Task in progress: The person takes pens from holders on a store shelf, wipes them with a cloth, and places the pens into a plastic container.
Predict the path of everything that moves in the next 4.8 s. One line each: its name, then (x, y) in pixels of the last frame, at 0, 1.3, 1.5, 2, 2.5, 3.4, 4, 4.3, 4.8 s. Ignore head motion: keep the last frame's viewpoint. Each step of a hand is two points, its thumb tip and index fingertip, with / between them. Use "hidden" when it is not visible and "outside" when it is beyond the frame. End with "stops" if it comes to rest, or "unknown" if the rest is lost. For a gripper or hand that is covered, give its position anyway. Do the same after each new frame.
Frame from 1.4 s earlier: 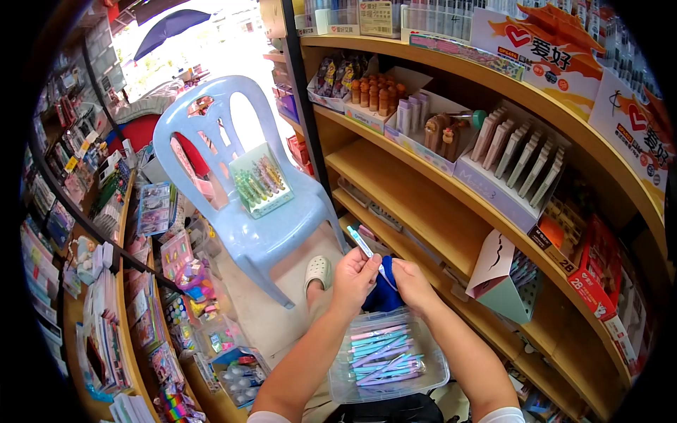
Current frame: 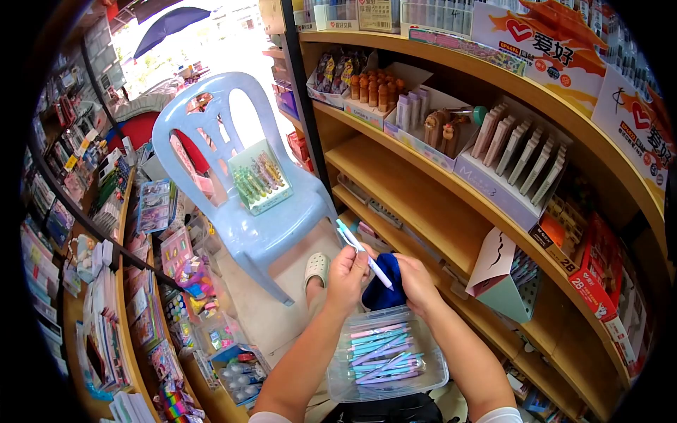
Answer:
left hand: (363, 251)/(371, 257) (365, 245)/(366, 250) (364, 249)/(369, 251) (346, 244)/(355, 245) (350, 242)/(354, 246) (361, 252)/(371, 245) (360, 248)/(363, 240) (372, 255)/(377, 242) (367, 253)/(373, 239)
right hand: (389, 259)/(378, 264) (380, 265)/(370, 276) (384, 262)/(374, 274) (386, 262)/(382, 272) (385, 259)/(377, 270) (388, 265)/(384, 275) (376, 268)/(369, 277) (383, 262)/(378, 275) (382, 261)/(374, 273)

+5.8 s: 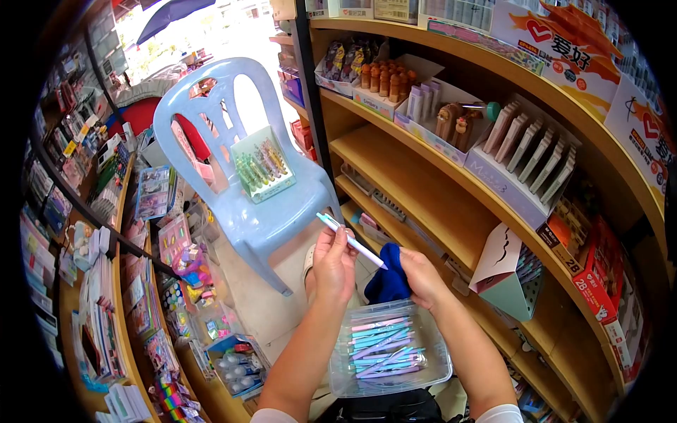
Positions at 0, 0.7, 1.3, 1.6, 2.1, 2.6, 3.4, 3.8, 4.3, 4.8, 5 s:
white pen with teal top: (352, 242) (370, 245) (369, 248) (367, 246) (363, 245) (377, 252) (371, 250) (339, 244) (354, 246) (356, 246) (366, 247)
dark blue cloth: (388, 278) (382, 282) (387, 281) (388, 279) (377, 283) (385, 285) (381, 285) (378, 287) (382, 281) (372, 284) (376, 285)
left hand: (340, 229)/(341, 227) (369, 237)/(367, 234) (361, 237)/(363, 233) (359, 236)/(360, 233) (360, 235)/(360, 234) (371, 241)/(382, 235) (363, 238)/(371, 233) (325, 229)/(330, 233) (346, 231)/(344, 235) (359, 234)/(352, 236) (366, 236)/(360, 235)
right hand: (393, 249)/(386, 262) (390, 258)/(381, 266) (394, 251)/(387, 259) (399, 250)/(389, 256) (383, 261)/(374, 269) (388, 255)/(378, 266) (384, 260)/(372, 268) (380, 265)/(377, 279) (389, 256)/(377, 263) (377, 266)/(375, 271) (382, 263)/(379, 270)

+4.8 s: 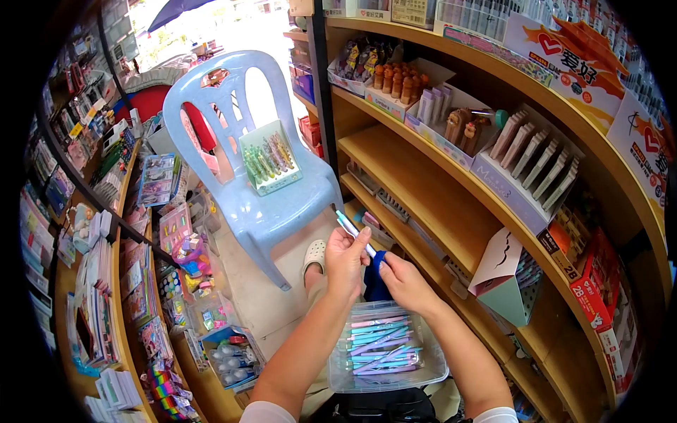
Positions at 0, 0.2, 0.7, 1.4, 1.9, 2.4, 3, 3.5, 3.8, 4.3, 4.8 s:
white pen with teal top: (363, 241) (372, 242) (385, 253) (364, 244) (386, 255) (374, 248) (367, 245) (384, 252) (379, 251) (366, 242) (370, 245)
dark blue cloth: (376, 279) (380, 281) (386, 280) (380, 282) (389, 276) (387, 279) (376, 282) (385, 279) (392, 274) (381, 276) (380, 282)
left hand: (366, 229)/(359, 231) (373, 232)/(367, 231) (385, 241)/(382, 231) (366, 230)/(361, 231) (391, 241)/(385, 243) (369, 233)/(373, 230) (362, 232)/(370, 227) (383, 238)/(387, 240) (374, 237)/(379, 235) (365, 232)/(369, 232) (364, 233)/(373, 224)
right hand: (382, 262)/(379, 267) (388, 259)/(383, 266) (393, 253)/(384, 265) (385, 261)/(378, 271) (404, 244)/(390, 256) (396, 249)/(386, 263) (382, 263)/(381, 272) (399, 251)/(394, 264) (411, 242)/(397, 254) (387, 259)/(380, 260) (381, 260)/(373, 270)

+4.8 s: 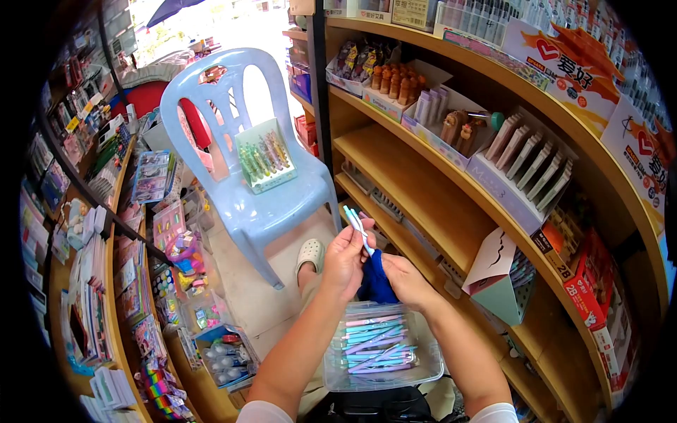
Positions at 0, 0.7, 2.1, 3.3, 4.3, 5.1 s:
white pen with teal top: (366, 242) (344, 236) (374, 245) (370, 239) (373, 247) (369, 243)
left hand: (361, 230)/(370, 222) (330, 221)/(338, 204) (368, 238)/(377, 232) (363, 230)/(364, 224) (370, 232)/(365, 226) (375, 233)/(359, 237)
right hand: (377, 258)/(369, 268) (389, 249)/(379, 259) (384, 253)/(378, 264) (390, 252)/(380, 258) (390, 259)/(375, 261) (385, 265)/(373, 268)

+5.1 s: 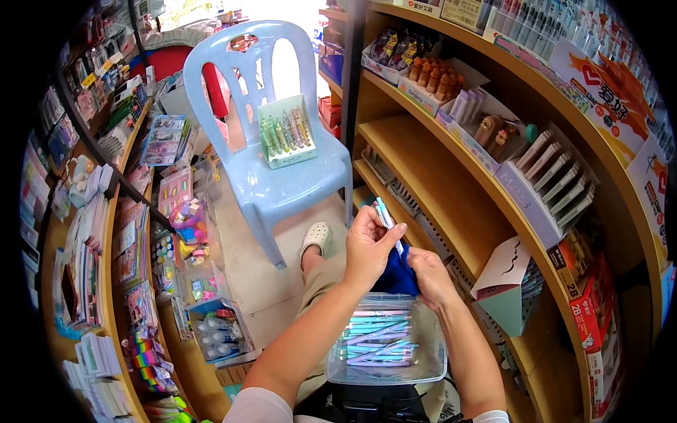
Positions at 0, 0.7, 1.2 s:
left hand: (403, 224)/(385, 226) (405, 233)/(407, 224) (406, 231)/(398, 228)

